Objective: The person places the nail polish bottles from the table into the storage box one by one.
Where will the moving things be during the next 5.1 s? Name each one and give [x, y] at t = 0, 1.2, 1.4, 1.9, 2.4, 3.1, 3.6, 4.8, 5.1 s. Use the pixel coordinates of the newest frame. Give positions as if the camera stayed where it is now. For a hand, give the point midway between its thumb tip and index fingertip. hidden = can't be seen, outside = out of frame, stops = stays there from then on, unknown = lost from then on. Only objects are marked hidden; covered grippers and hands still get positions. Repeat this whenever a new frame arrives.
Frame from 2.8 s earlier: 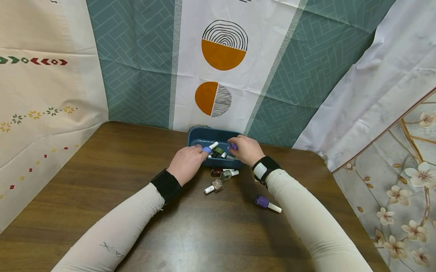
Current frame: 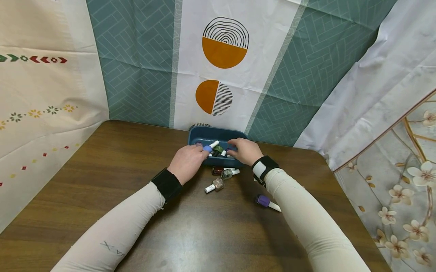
right hand: [225, 149] [232, 153] [233, 155] [239, 163] [244, 171] unknown

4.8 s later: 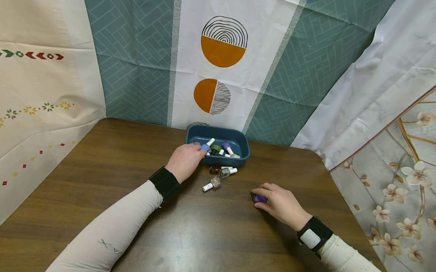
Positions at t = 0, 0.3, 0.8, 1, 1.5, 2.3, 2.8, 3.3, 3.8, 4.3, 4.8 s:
purple nail polish bottle: [262, 199] [262, 199] [261, 199] [261, 199] [261, 199] [258, 194] [253, 184] [252, 173] [248, 161] [244, 153] [240, 146]
right hand: [251, 199] [251, 200] [252, 200] [251, 200] [251, 200] [249, 194] [245, 185] [242, 173] [239, 161] [236, 153] [232, 146]

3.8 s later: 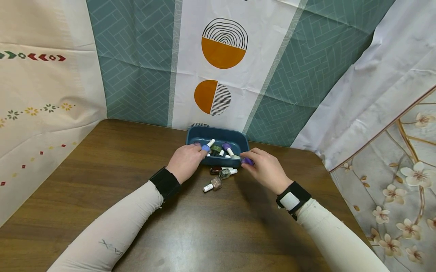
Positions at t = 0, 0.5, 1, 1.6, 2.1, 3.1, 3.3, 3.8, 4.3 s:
purple nail polish bottle: [248, 162] [244, 153] [240, 147] [237, 142] [235, 140] [232, 144] stops
right hand: [240, 161] [236, 153] [233, 147] [230, 142] [228, 141] [227, 145] stops

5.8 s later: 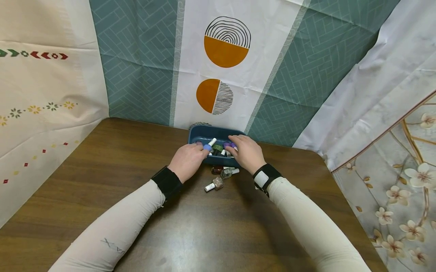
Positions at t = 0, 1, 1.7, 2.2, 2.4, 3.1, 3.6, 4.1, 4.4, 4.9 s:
right hand: [225, 143] [230, 156] [228, 167] [226, 174] [224, 176] [224, 176] [224, 176] [224, 178] [226, 179] [232, 176]

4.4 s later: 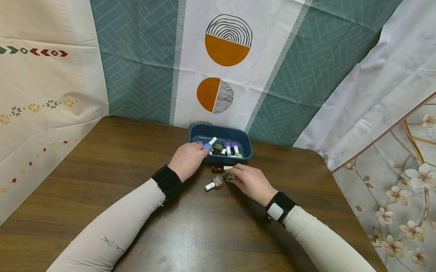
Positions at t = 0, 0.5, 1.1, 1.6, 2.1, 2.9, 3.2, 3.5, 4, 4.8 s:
clear nail polish bottle: [230, 177] [237, 174] [241, 163] [243, 147] [242, 140] [239, 140] [239, 141] hidden hidden hidden
right hand: [226, 178] [232, 175] [237, 163] [237, 147] [236, 140] stops

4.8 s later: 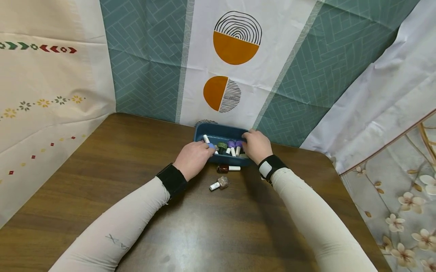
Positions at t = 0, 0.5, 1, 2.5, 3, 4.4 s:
left hand: [209, 153] [209, 153] [209, 153] [212, 155] [215, 165] [228, 188]
right hand: [241, 141] [239, 145] [236, 152] [238, 158] stops

